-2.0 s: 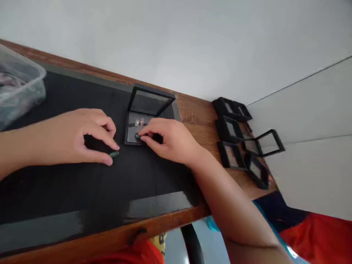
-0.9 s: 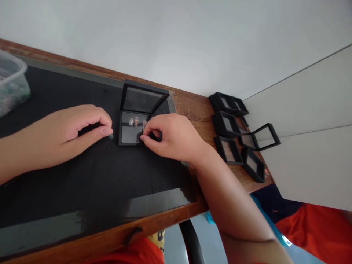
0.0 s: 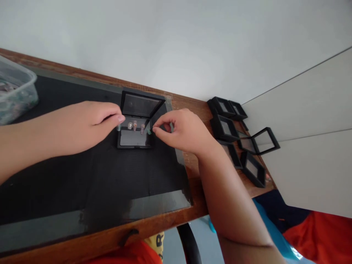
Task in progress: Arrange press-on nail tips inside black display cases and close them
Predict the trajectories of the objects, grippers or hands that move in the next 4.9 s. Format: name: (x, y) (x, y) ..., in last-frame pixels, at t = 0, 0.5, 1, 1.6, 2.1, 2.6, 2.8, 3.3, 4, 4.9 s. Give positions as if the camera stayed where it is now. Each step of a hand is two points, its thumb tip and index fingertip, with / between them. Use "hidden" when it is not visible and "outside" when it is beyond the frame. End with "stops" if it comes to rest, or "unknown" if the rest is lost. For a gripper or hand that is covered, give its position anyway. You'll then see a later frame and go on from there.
left hand: (125, 114)/(116, 126) (127, 118)/(120, 123) (127, 117)/(119, 123) (127, 126)/(127, 120) (127, 127)/(127, 124) (129, 128)/(126, 124) (129, 127)/(126, 124) (129, 125)/(126, 124) (129, 126)/(126, 124) (130, 124)/(128, 121)
right hand: (156, 130)/(155, 132) (151, 132)/(145, 128) (147, 133)/(144, 129) (144, 130)/(143, 126) (141, 133)/(141, 126) (139, 133)/(139, 123) (139, 132)/(139, 124) (141, 132)/(140, 123) (139, 132)/(140, 124) (143, 129)/(142, 126)

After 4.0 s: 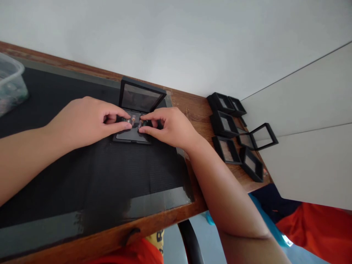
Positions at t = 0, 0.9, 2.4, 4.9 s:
left hand: (129, 122)/(125, 120) (130, 120)/(127, 118) (113, 122)/(106, 121) (2, 90)/outside
right hand: (139, 129)/(139, 121) (143, 125)/(142, 122) (176, 79)/(183, 70) (167, 81)/(161, 95)

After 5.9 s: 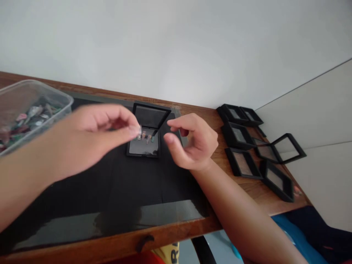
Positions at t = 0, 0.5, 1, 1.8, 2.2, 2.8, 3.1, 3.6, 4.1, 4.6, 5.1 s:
silver-pink jeweled nail tip: (139, 134) (149, 147) (146, 140) (142, 145) (144, 147) (144, 147) (143, 147) (142, 149) stops
gray rhinestone nail tip: hidden hidden hidden (134, 129) (135, 140) (137, 152) (137, 153) (136, 151) hidden hidden hidden
left hand: (135, 123)/(131, 129) (151, 143)/(149, 147) (150, 141)/(142, 141) (132, 126)/(134, 128) (133, 134)/(137, 139) (140, 154)/(138, 151) (139, 153)/(138, 154) (138, 146)/(129, 153) (135, 150)/(131, 148) (136, 151)/(129, 151) (136, 151)/(127, 150)
right hand: (163, 133)/(162, 128) (140, 159)/(144, 136) (144, 143)/(144, 136) (140, 150)/(139, 142) (142, 150)/(141, 144) (141, 151)/(142, 145) (141, 151)/(141, 146) (140, 153)/(139, 147) stops

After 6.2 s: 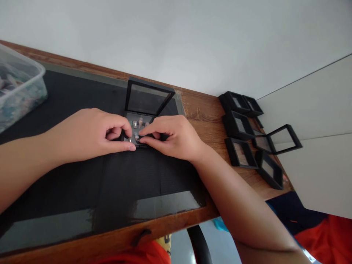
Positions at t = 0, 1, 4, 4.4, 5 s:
left hand: (133, 145)/(123, 138) (126, 139)/(116, 139) unknown
right hand: (140, 139)/(138, 137) (139, 142)/(135, 145) (154, 126)/(157, 142) (145, 135)/(147, 127) (144, 141)/(140, 131)

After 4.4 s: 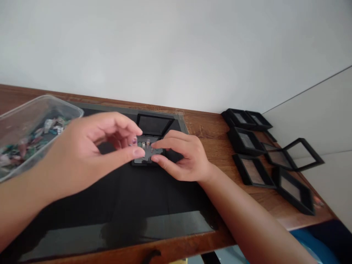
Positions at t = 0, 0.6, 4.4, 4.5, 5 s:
right hand: (151, 157)/(152, 150) (150, 161)/(146, 154) (148, 160)/(148, 147) (147, 165)/(145, 147) (142, 175)/(143, 153)

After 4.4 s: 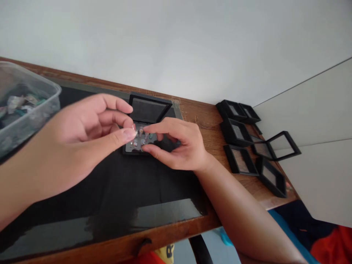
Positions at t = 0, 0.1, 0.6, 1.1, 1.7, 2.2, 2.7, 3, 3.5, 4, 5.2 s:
long brownish-pink nail tip: hidden hidden (142, 152) (151, 142) (148, 150) (149, 147) (148, 147) stops
right hand: (142, 147)/(142, 133) (140, 152)/(138, 132) (135, 164)/(136, 139) (154, 151)/(149, 143) (149, 160)/(145, 152) (149, 155)/(148, 146) (152, 149)/(148, 145) (152, 145)/(147, 146) (148, 144)/(144, 145) (143, 150)/(143, 148) (146, 139)/(153, 147)

